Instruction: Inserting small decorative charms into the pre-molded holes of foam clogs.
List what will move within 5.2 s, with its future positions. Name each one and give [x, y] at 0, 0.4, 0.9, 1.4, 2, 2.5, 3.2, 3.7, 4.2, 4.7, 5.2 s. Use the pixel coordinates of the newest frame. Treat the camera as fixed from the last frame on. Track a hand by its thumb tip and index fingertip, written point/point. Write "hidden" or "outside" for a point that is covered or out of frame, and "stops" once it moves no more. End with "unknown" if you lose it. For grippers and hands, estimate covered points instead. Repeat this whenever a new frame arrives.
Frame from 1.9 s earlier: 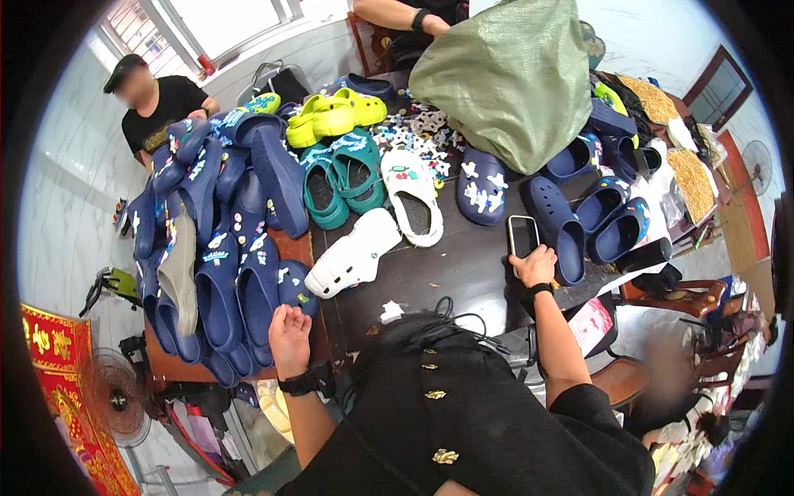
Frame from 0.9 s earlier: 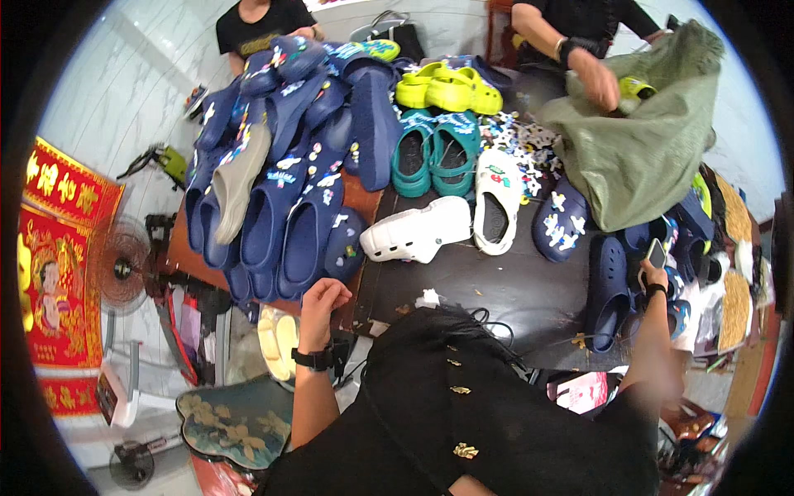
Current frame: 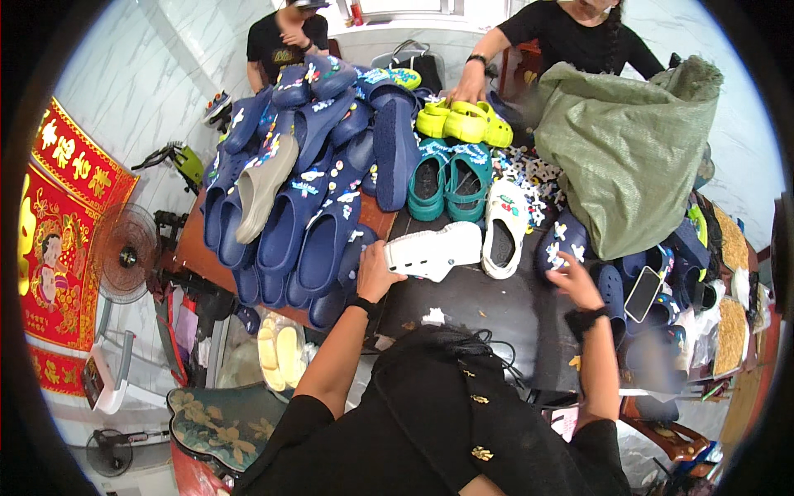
white clog with flower charms: [433, 252] [434, 229] [510, 167] [548, 125] [600, 73] [632, 70] [601, 90] [585, 146] [585, 146] hidden hidden
white clog with cherry charm: [505, 228] [514, 228] [584, 162] [616, 178] [650, 145] [669, 117] [648, 106] [676, 152] [667, 181] hidden hidden
green woven sack: [627, 155] [627, 155] [627, 155] [627, 155] [627, 155] [627, 155] [669, 145] [644, 170] [644, 185] [617, 138] [596, 167]
left hand: [400, 272]/[385, 242] [411, 247]/[387, 217] [487, 128]/[464, 101] [511, 73]/[510, 61] [537, 124]/[536, 102] [602, 144]/[595, 103] [594, 180]/[584, 167] [568, 194]/[574, 177] [592, 152]/[603, 153] [584, 126]/[596, 125] [531, 189]/[538, 166]
right hand: [550, 274]/[558, 256] [516, 239]/[511, 237] [590, 215]/[575, 178] [603, 211]/[587, 185] [648, 163]/[624, 132] [668, 118]/[654, 103] [634, 110]/[630, 115] [673, 170]/[678, 176] [684, 209]/[690, 192] [628, 172]/[630, 163] [631, 188]/[633, 180]

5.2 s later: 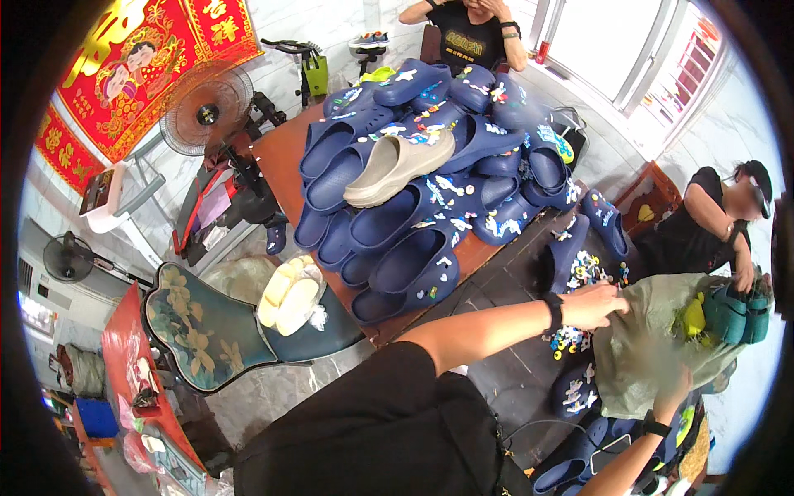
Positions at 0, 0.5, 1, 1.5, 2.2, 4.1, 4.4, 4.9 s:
left hand: [604, 325]/[622, 312] [446, 262]/[451, 252] [362, 207]/[359, 190] [367, 211]/[361, 192] [347, 226]/[349, 213] [358, 307]/[364, 295] [400, 298]/[411, 287] [440, 315]/[455, 307]
right hand: [665, 369]/[671, 365] [656, 379]/[664, 374] [636, 388]/[646, 377] [623, 410]/[632, 399] [536, 425]/[544, 420] [509, 429]/[517, 422] [504, 436]/[513, 428] [595, 446]/[617, 454]

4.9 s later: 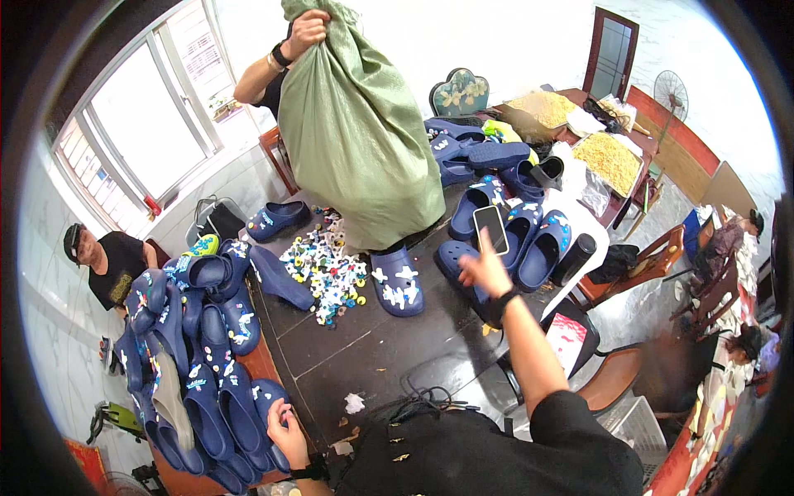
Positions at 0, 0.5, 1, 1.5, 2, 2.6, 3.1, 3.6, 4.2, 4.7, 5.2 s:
navy clog with white charms: [396, 279] [396, 279] [396, 279] [395, 274] [408, 254] [416, 246] stops
left hand: [288, 413]/[282, 401] [300, 425]/[293, 415] [304, 430]/[295, 420] [303, 433]/[295, 422] [303, 426]/[295, 416] [294, 399]/[318, 333] unknown
right hand: [466, 262]/[486, 230] [480, 199]/[495, 180] [434, 253]/[433, 235] [403, 275]/[398, 252] [408, 248]/[413, 241] [459, 341]/[460, 331] [505, 398]/[510, 392] [488, 389]/[495, 380] [464, 375]/[472, 372] [458, 373]/[465, 367] [458, 374]/[464, 367]

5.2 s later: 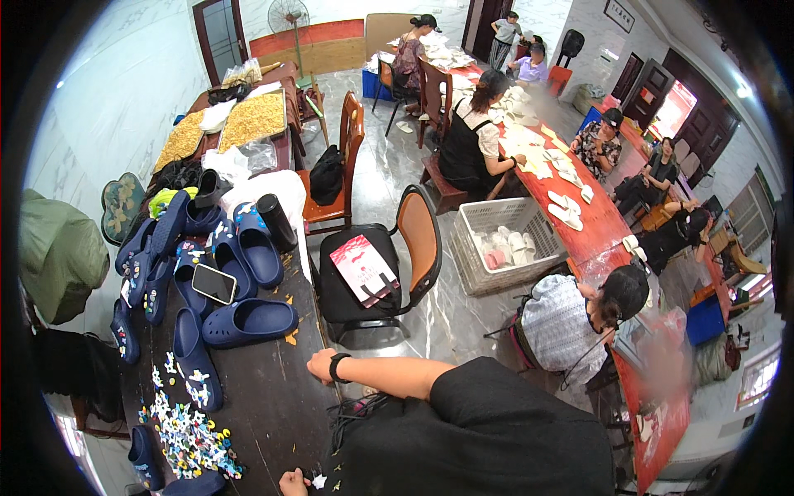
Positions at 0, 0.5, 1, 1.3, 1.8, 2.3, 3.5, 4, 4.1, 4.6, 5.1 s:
navy clog with white charms: [196, 485] [196, 485] [196, 485] [196, 485] [196, 485] [196, 485] [254, 489] outside stops
plain navy clog with open holes: [249, 322] [249, 322] [249, 322] [249, 322] [249, 322] [249, 322] [249, 322] [248, 323] [251, 321] [266, 345] [265, 414]
left hand: [298, 470]/[303, 479] outside outside outside outside outside [292, 487]/[285, 491] outside outside outside [252, 460]/[251, 469]
right hand: [328, 382]/[324, 374] [329, 385]/[320, 373] [327, 386]/[320, 374] [340, 377]/[340, 367] [335, 362]/[338, 353] [335, 364]/[341, 355] [336, 374]/[343, 365] [287, 309]/[284, 294] [277, 302]/[274, 286] [289, 326]/[293, 319] [287, 395]/[290, 387]

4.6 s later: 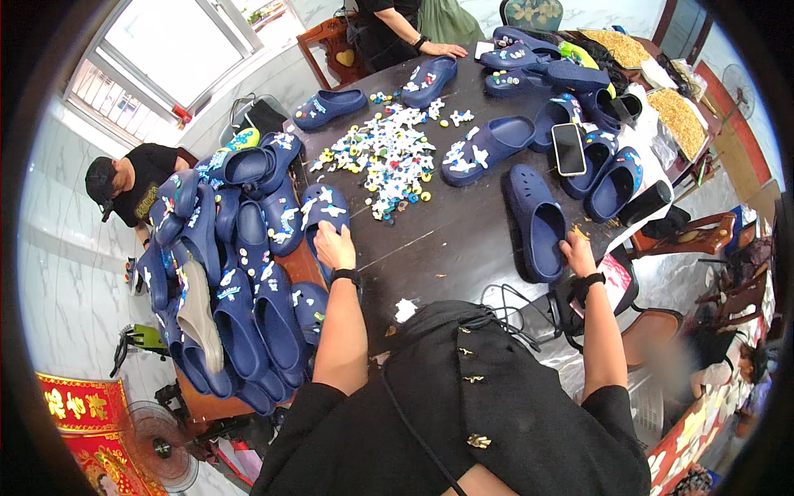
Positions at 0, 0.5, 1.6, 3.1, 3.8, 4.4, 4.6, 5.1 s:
plain navy clog with open holes: [537, 222] [465, 236] [455, 235] [394, 251] [392, 273] stops
small white charm: hidden hidden hidden hidden hidden hidden [407, 176] [405, 230]
left hand: [347, 227]/[336, 231] [395, 225]/[383, 225] [386, 210]/[374, 206] [371, 253]/[375, 220] [378, 283]/[376, 276] [403, 270]/[408, 256] stops
right hand: [562, 242]/[568, 243] [496, 256]/[503, 257] [483, 260]/[487, 243] [428, 275]/[427, 259] [434, 194]/[433, 190] [400, 181]/[403, 171] [404, 186]/[405, 180] [409, 229]/[409, 221]

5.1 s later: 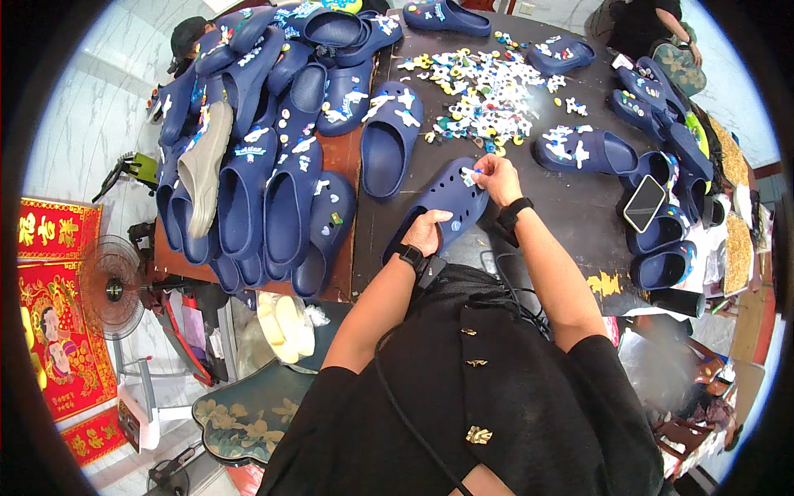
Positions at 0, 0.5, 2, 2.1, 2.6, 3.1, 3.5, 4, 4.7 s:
left hand: [448, 214]/[460, 202] [445, 210]/[460, 194] [464, 238]/[487, 245] [461, 238]/[485, 245] [452, 226]/[476, 228] [425, 241]/[446, 241] [429, 240]/[449, 238] [479, 205]/[499, 203] [561, 171]/[582, 168]
right hand: [474, 177]/[478, 170] [471, 179]/[472, 156] [461, 168]/[460, 160] [462, 167]/[462, 159] [458, 179]/[464, 171] [458, 178]/[463, 152] [463, 173]/[466, 157] [465, 171]/[469, 153] [462, 174]/[462, 156]

